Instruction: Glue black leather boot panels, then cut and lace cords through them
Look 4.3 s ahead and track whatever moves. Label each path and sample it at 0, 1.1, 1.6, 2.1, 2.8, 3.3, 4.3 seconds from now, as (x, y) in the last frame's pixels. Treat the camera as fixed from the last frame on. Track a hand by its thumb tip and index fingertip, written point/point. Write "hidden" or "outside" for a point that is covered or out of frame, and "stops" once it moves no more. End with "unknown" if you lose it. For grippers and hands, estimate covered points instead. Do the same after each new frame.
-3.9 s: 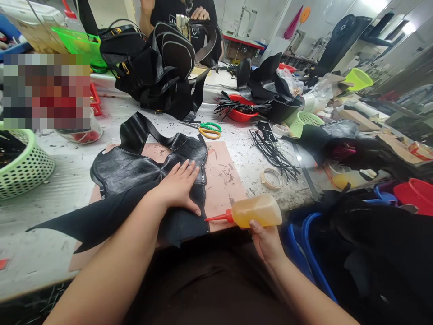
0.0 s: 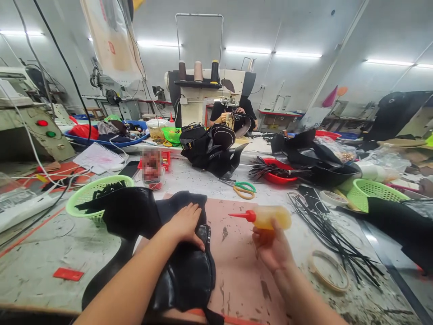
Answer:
glue squeeze bottle with red nozzle: (269, 218) (230, 190) (230, 190) (229, 191) (228, 196) (232, 204) (238, 217)
left hand: (203, 250)/(200, 210) (204, 257)/(201, 213) (204, 257)/(200, 211) (203, 259)/(200, 211) stops
right hand: (271, 216)/(263, 216) (227, 190)/(233, 189) (227, 190)/(233, 189) (227, 192)/(231, 191) (227, 196)/(231, 195) (230, 204)/(235, 203) (234, 220)/(241, 216)

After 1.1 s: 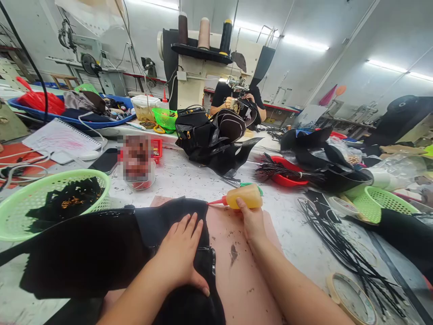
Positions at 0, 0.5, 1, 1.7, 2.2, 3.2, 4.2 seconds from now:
glue squeeze bottle with red nozzle: (242, 198) (243, 198) (242, 200) (242, 207) (248, 219) (258, 240) (276, 277)
black leather boot panel: (142, 248) (143, 249) (143, 250) (144, 251) (143, 256) (144, 259) (144, 253)
right hand: (238, 198)/(242, 193) (238, 197)/(242, 194) (238, 200)/(240, 197) (239, 207)/(241, 202) (245, 219)/(247, 213) (253, 244)/(257, 234) (271, 285)/(271, 267)

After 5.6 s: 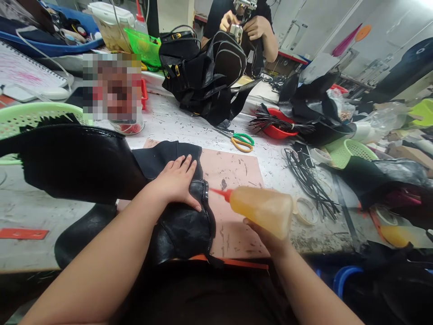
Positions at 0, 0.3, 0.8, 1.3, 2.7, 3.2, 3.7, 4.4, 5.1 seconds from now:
glue squeeze bottle with red nozzle: (260, 207) (267, 157) (292, 164) stops
black leather boot panel: (137, 183) (139, 181) (138, 182) (139, 183) (140, 183) (151, 168) (142, 174) (142, 178) (143, 181)
left hand: (201, 210)/(196, 161) (199, 207)/(194, 159) (201, 210)/(195, 161) (202, 209)/(196, 161) (202, 209)/(196, 160) (202, 197)/(195, 155) (201, 200)/(195, 157) unknown
right hand: (246, 217)/(264, 191) (275, 157)/(268, 152) (243, 219)/(231, 208) (223, 252)/(209, 236) unknown

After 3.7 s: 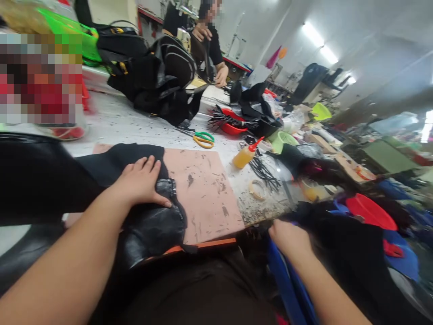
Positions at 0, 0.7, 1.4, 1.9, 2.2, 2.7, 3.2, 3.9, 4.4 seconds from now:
black leather boot panel: (91, 188) (93, 192) (95, 195) (97, 186) (125, 201) (128, 202) (126, 204) (93, 192) (91, 192)
right hand: (269, 226)/(265, 218) (196, 236)/(179, 226) (224, 134)/(207, 119) (283, 186)/(280, 179) (271, 224)/(266, 208) (268, 231)/(261, 207) (277, 228)/(269, 206) (194, 226)/(183, 220) (191, 227)/(178, 218)

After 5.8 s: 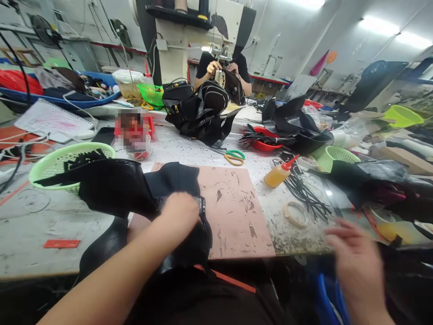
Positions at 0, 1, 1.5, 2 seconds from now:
black leather boot panel: (153, 204) (131, 195) (175, 194) (172, 197)
long thin red strip: (225, 278) (225, 278) (225, 278) (275, 215)
left hand: (199, 221)/(190, 208) (149, 243)/(170, 211) (222, 224)/(217, 203) (227, 216)/(226, 204)
right hand: (321, 236)/(325, 221) (258, 274)/(260, 268) (258, 228)/(238, 216) (260, 226)/(248, 211)

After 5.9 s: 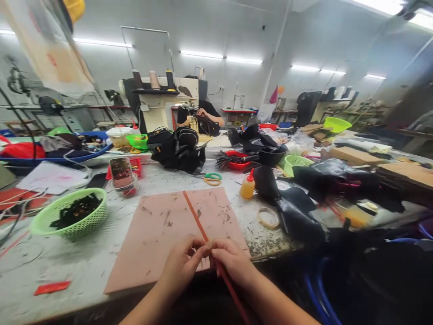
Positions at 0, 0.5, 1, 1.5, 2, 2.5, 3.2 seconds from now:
long thin red strip: (210, 249) (178, 262) (176, 266) (183, 269) (172, 253) (183, 241) (188, 236)
left hand: (206, 246)/(206, 253) (179, 261)/(177, 269) (176, 265)/(173, 272) (178, 267)/(181, 279) (171, 252)/(171, 263) (184, 273)/(191, 258) (193, 269)/(190, 249)
right hand: (210, 251)/(207, 260) (188, 257)/(174, 250) (186, 263)/(180, 268) (197, 261)/(193, 259) (170, 253)/(175, 254) (192, 234)/(187, 239) (191, 232)/(187, 236)

